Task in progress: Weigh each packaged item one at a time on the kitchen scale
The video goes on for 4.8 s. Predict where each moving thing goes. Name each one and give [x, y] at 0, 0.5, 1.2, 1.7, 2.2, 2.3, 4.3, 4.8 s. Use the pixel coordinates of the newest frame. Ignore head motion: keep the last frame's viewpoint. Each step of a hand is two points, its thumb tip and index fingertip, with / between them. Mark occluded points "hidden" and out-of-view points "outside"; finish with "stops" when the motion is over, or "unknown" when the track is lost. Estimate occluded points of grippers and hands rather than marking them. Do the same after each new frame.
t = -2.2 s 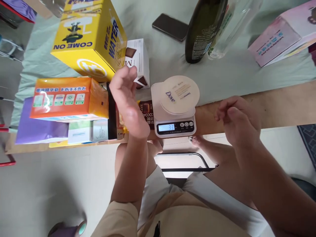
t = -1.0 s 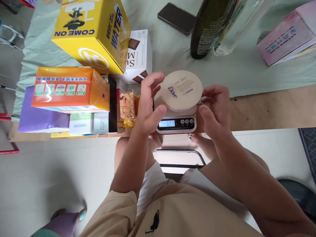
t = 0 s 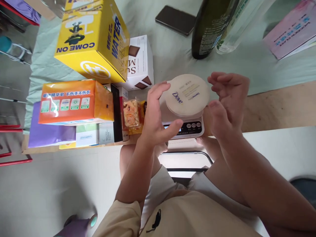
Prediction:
white Dove jar: [187, 97] [186, 97] [188, 99] [176, 51] [162, 34] [162, 35] [161, 40] [161, 40]
dark green pump bottle: [212, 25] [212, 25] [212, 25] [212, 25] [212, 25] [212, 25] [189, 71] [186, 70]
left hand: [181, 131]/[169, 85] [194, 123]/[170, 82] [193, 124]/[168, 76] [184, 125]/[159, 83] [173, 126]/[157, 92] [172, 126]/[158, 92] [163, 122]/[168, 79] [164, 118]/[162, 78]
right hand: [208, 102]/[213, 82] [200, 107]/[204, 87] [176, 122]/[194, 84] [170, 70]/[194, 26] [156, 46]/[164, 20] [155, 46]/[164, 20] [176, 106]/[191, 54] [211, 97]/[198, 58]

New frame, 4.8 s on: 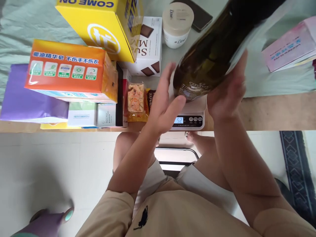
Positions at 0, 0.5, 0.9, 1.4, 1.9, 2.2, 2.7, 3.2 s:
dark green pump bottle: [215, 53] [216, 53] [216, 53] [218, 57] hidden hidden outside outside
left hand: [182, 100]/[181, 61] [171, 106]/[172, 59] [178, 108]/[173, 64] [199, 100]/[188, 54] [225, 143]/[200, 71] unknown
right hand: [234, 83]/[221, 47] [249, 74]/[224, 63] [248, 76]/[225, 65] [244, 78]/[218, 67] [253, 120]/[212, 75] outside/[96, 162] [10, 205]/[15, 173] [32, 186]/[36, 163]

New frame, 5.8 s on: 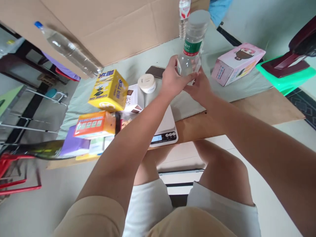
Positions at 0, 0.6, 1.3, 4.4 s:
clear bottle with green neck label: [190, 61] [159, 99] [73, 114] [73, 114]
left hand: [194, 75]/[183, 64] [161, 120]/[150, 107] [152, 162]/[152, 147] [49, 161]/[61, 155]
right hand: [173, 88]/[181, 69] [147, 128]/[157, 108] [184, 157]/[189, 147] [55, 115]/[63, 110]

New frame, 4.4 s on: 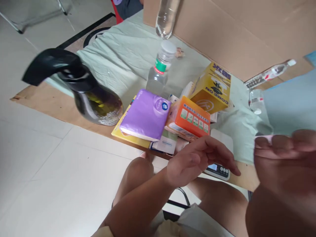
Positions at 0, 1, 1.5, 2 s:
left hand: [200, 154]/[225, 158] [298, 164]/[288, 155] [279, 144]/[283, 131] [279, 163]/[289, 141]
right hand: outside [308, 179]/[302, 179] [297, 170]/[289, 168] [286, 157]/[281, 150]

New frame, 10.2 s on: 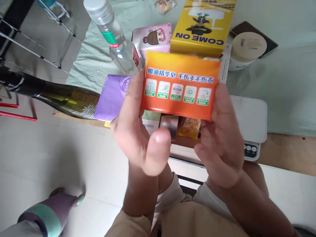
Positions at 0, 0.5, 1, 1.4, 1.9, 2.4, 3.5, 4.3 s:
orange soap pack: hidden outside [288, 107] [288, 107] [285, 107] outside outside outside

